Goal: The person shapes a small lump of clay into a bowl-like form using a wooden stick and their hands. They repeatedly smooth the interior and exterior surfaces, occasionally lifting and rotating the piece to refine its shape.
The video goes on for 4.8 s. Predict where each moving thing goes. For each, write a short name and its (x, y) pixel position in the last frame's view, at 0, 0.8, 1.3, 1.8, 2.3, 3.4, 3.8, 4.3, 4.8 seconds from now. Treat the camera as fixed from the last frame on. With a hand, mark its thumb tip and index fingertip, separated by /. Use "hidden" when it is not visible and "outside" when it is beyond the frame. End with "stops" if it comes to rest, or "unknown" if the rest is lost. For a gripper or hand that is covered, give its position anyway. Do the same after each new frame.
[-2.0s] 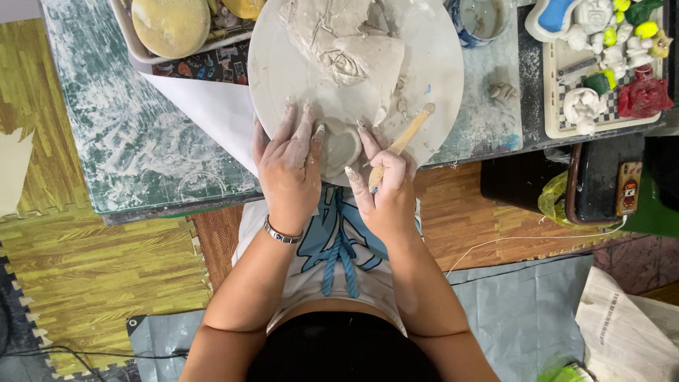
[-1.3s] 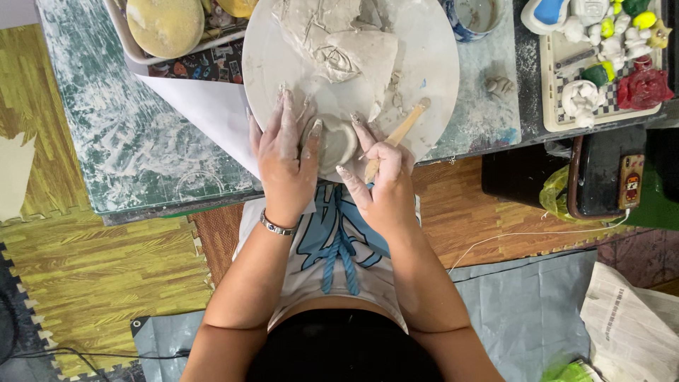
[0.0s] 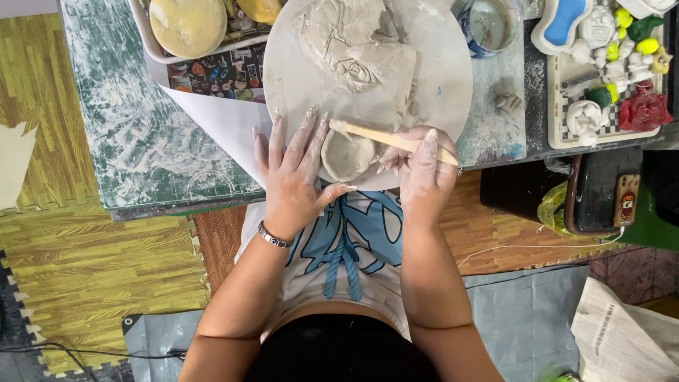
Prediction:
wooden modeling stick: (394, 141) (362, 171) (380, 175) (379, 167) (399, 153) (388, 133) (394, 169) (371, 181) (372, 181)
left hand: (354, 187)/(323, 126) (352, 188)/(321, 128) (351, 186)/(323, 126) (351, 188)/(310, 124) (355, 189)/(328, 125) (333, 136)/(335, 114) (312, 141)/(330, 114) (325, 152)/(332, 116) (328, 151)/(334, 118)
right hand: (432, 141)/(410, 140) (376, 190)/(373, 183) (393, 192)/(387, 191) (391, 186)/(387, 185) (420, 179)/(409, 174) (378, 168)/(384, 156) (400, 201)/(394, 188) (373, 207)/(369, 205) (380, 199)/(375, 204)

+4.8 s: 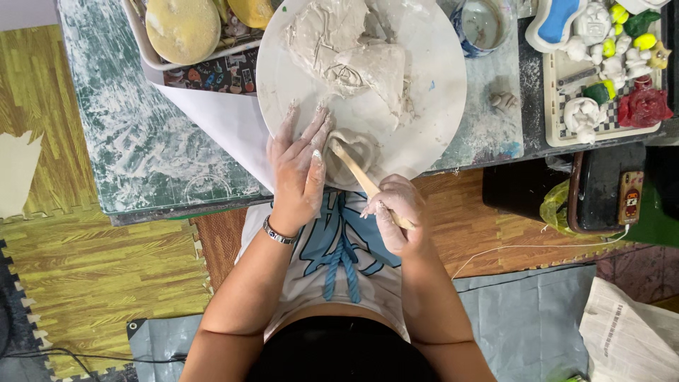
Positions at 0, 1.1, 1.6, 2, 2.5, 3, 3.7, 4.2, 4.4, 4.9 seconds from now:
wooden modeling stick: (367, 184) (427, 175) (432, 167) (402, 154) (403, 151) (406, 164) (383, 181) (364, 175) (357, 184) (392, 149)
left hand: (322, 155)/(328, 121) (332, 137)/(332, 114) (316, 134)/(320, 109) (327, 163)/(320, 128) (358, 179)/(324, 124) (334, 153)/(330, 123) (323, 175)/(324, 133) (330, 177)/(328, 132) stops
right hand: (375, 201)/(371, 206) (447, 206)/(433, 198) (440, 211)/(431, 190) (346, 199)/(377, 180) (345, 195)/(377, 174) (352, 199)/(382, 184) (398, 166)/(383, 169) (376, 173)/(365, 173) (356, 182)/(356, 183) (428, 128)/(400, 145)

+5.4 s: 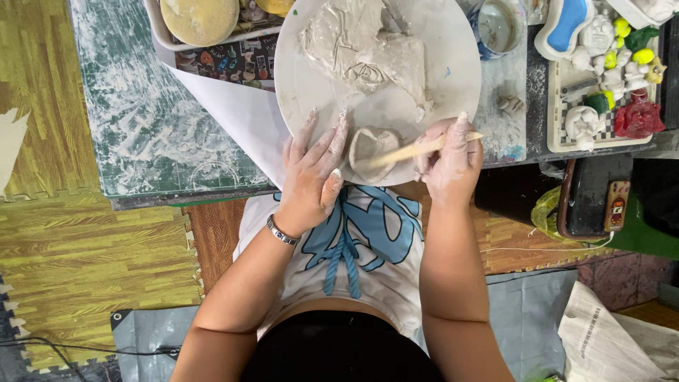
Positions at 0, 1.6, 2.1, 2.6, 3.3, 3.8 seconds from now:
wooden modeling stick: (416, 150) (571, 43) (601, 10) outside (428, 153) (425, 136)
small heart-shaped clay bowl: (373, 153) (365, 163) (373, 197) (382, 162) (383, 139) (384, 140)
left hand: (340, 171)/(343, 131) (376, 199)/(340, 133) (388, 221)/(351, 165) (393, 186)/(361, 128) (387, 181)/(345, 111) (387, 182)/(347, 113)
right hand: (467, 126)/(434, 141) (631, 76)/(600, 50) outside outside (467, 144)/(453, 142) (470, 129)/(451, 128)

